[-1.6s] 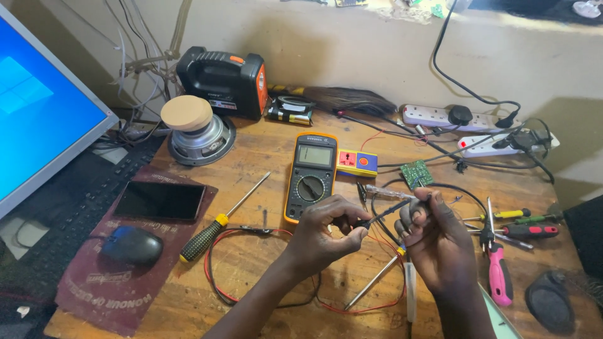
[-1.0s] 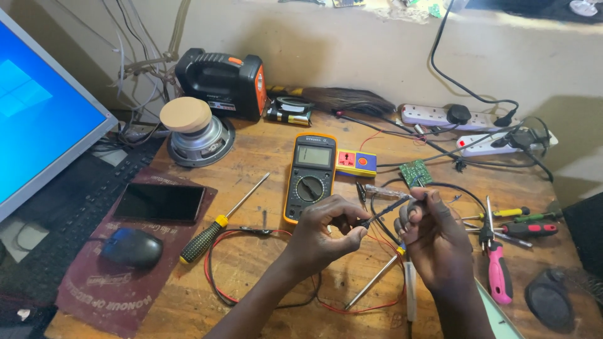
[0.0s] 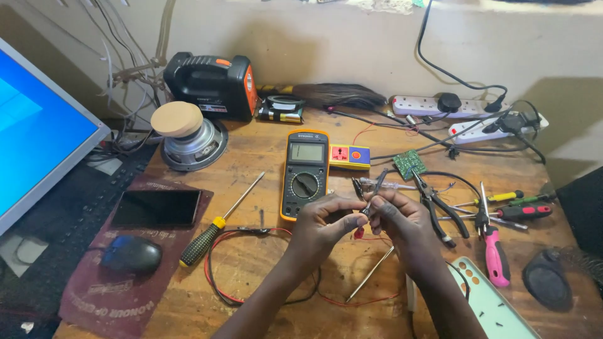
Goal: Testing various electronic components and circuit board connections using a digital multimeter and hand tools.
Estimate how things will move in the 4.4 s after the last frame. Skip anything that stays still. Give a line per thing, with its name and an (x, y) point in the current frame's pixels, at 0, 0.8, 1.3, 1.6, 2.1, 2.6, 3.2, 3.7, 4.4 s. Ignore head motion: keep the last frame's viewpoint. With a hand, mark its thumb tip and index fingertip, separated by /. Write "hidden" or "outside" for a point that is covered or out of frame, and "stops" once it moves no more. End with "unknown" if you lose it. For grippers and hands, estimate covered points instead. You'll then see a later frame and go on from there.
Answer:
black rod-shaped heating element with wire leads: (375, 191) (378, 191) (344, 178) (350, 182) (334, 173) (298, 157) (297, 162) (305, 167) (321, 186)
red alligator clip test lead: (359, 233) (361, 228) (351, 212) (352, 221) (366, 209) (387, 206) (412, 204) stops
left hand: (366, 216)/(366, 202) (342, 208)/(365, 199) (340, 198)/(345, 190) (340, 200)/(348, 193) (325, 190)/(333, 182) (301, 176)/(306, 162) (309, 178)/(310, 168) (315, 180)/(317, 170) (334, 195)/(334, 181)
right hand: (377, 200)/(366, 196) (381, 196)/(373, 196) (358, 213)/(349, 203) (358, 219)/(347, 216) (369, 211)/(365, 214) (411, 204)/(402, 201) (338, 224)/(339, 218) (355, 208)/(353, 194) (370, 201)/(364, 190)

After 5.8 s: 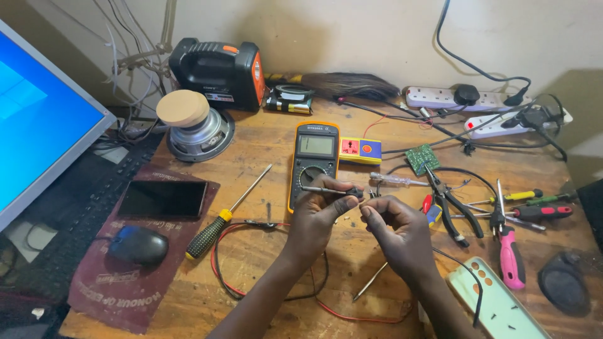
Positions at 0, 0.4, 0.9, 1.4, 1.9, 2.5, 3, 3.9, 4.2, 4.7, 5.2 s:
black rod-shaped heating element with wire leads: (334, 191) (335, 191) (340, 195) (341, 194) (333, 188) (336, 189) (339, 191) (340, 190) (339, 187) (341, 188) (352, 198)
left hand: (357, 200)/(351, 189) (357, 201)/(351, 190) (361, 204)/(357, 196) (361, 204)/(357, 196) (353, 198)/(347, 189) (357, 198)/(355, 185) (359, 204)/(359, 192) (355, 203)/(357, 190) (354, 199)/(357, 188) (356, 202)/(360, 193) (364, 211)/(369, 202)
right hand: (367, 209)/(365, 214) (372, 204)/(367, 212) (375, 205)/(370, 214) (376, 206)/(372, 217) (366, 218)/(366, 226) (377, 204)/(373, 198) (376, 206)/(368, 208) (378, 206)/(368, 210) (378, 208)/(372, 205) (379, 210)/(372, 209) (386, 214)/(379, 222)

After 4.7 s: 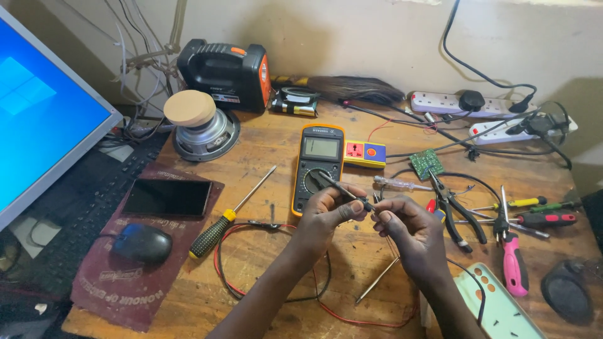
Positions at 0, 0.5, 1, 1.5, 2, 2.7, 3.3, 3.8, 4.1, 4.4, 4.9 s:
black rod-shaped heating element with wire leads: (346, 191) (357, 201) (350, 197) (346, 192) (339, 199) (334, 193) (335, 193) (339, 194) (347, 195) (350, 194) (352, 188)
clear-handled tester screwdriver: (401, 185) (401, 185) (401, 185) (401, 185) (401, 185) (443, 177) (418, 193) (421, 194) (425, 194) (426, 199) (431, 203)
left hand: (360, 205)/(364, 196) (369, 214)/(373, 205) (362, 208)/(368, 200) (356, 196)/(362, 199) (356, 193)/(355, 205) (348, 186)/(344, 198) (347, 186)/(345, 197) (345, 187)/(348, 197) (346, 188)/(353, 198) (344, 188)/(357, 195) (344, 188)/(361, 192)
right hand: (383, 213)/(376, 212) (391, 217)/(383, 226) (382, 214)/(378, 221) (380, 218)/(378, 208) (381, 211)/(382, 205) (419, 180)/(425, 173) (402, 195)/(409, 186) (409, 199)/(415, 187) (410, 200)/(418, 187) (408, 204)/(417, 192) (407, 211)/(417, 198)

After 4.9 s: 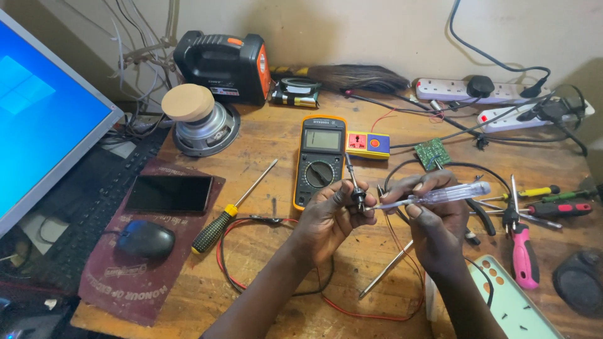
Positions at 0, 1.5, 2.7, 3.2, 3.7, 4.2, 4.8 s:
black rod-shaped heating element with wire leads: (354, 182) (346, 176) (312, 167) (313, 160) (328, 166) (335, 169) (338, 170)
clear-handled tester screwdriver: (436, 197) (377, 192) (416, 175) stops
blue and yellow screwdriver: (404, 250) (404, 250) (404, 250) (404, 250) (404, 250) (418, 254) (454, 271)
left hand: (346, 182)/(364, 185) (350, 184)/(363, 183) (316, 166)/(328, 168) (327, 169)/(337, 170) (343, 180)/(352, 178) (350, 181)/(354, 180) (354, 184)/(357, 183)
right hand: (411, 205)/(422, 191) (366, 207)/(360, 210) (458, 181)/(465, 148) (501, 186)/(498, 170) (483, 175)/(482, 172) (431, 204)/(445, 205) (430, 210)/(445, 206)

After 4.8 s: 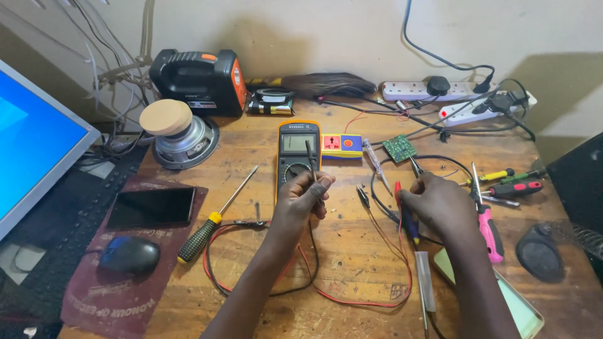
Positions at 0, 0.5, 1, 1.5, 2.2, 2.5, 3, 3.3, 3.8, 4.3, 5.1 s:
black rod-shaped heating element with wire leads: (312, 168) (314, 169) (315, 171) (320, 173) (329, 163) (342, 179) (328, 167) (335, 173) (296, 153) (347, 184) (343, 177)
blue and yellow screwdriver: (416, 242) (416, 253) (417, 258) (424, 257) stops
black power cord with translucent sleeve: (420, 252) (420, 252) (420, 252) (442, 248) (370, 227) (376, 222) (365, 226) (358, 217) (386, 219) (368, 225) (364, 237)
left hand: (327, 179)/(331, 178) (330, 181)/(332, 182) (332, 183)/(334, 182) (339, 186)/(343, 185) (350, 169)/(365, 172) (362, 184)/(374, 192) (337, 176)/(352, 176) (355, 181)/(357, 185) (315, 162)/(321, 160) (353, 187)/(359, 182) (350, 182)/(357, 176)
right hand: (400, 199)/(414, 195) (392, 202)/(403, 184) (390, 202)/(405, 181) (415, 183)/(414, 161) (371, 188)/(371, 182) (388, 168)/(373, 149) (371, 179)/(374, 172) (362, 185)/(366, 183) (383, 184)/(383, 185) (363, 192)/(365, 192) (360, 188)/(353, 190)

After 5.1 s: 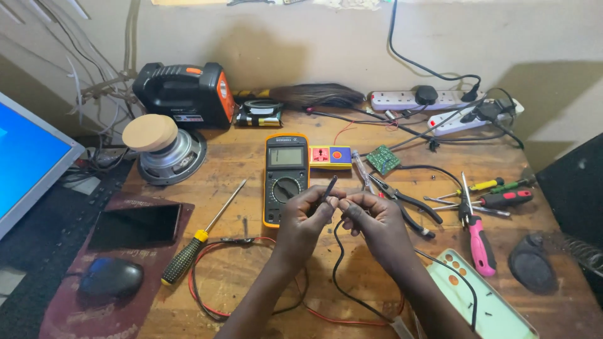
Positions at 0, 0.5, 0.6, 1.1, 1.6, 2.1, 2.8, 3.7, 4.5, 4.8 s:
black rod-shaped heating element with wire leads: (326, 194) (338, 204) (338, 205) (327, 211) (314, 209) (315, 197) (307, 185) (313, 187) (350, 203) (318, 194)
black power cord with translucent sleeve: (334, 273) (344, 275) (354, 274) (372, 284) (381, 296) (378, 295) (377, 287) (372, 280) (376, 279) (370, 278)
left hand: (333, 199)/(340, 193) (337, 208)/(344, 203) (336, 211)/(339, 212) (335, 218)/(334, 231) (334, 222)/(329, 243) (338, 204)/(340, 200) (307, 186)/(321, 171) (316, 186)/(319, 182) (355, 222)/(346, 177) (329, 203)/(333, 187)
right hand: (344, 204)/(338, 206) (344, 211)/(341, 212) (344, 211)/(343, 213) (352, 222)/(341, 230) (352, 219)/(346, 236) (359, 210)/(351, 224) (352, 205)/(344, 196) (352, 204)/(347, 194) (367, 198)/(362, 194) (356, 197)/(350, 191)

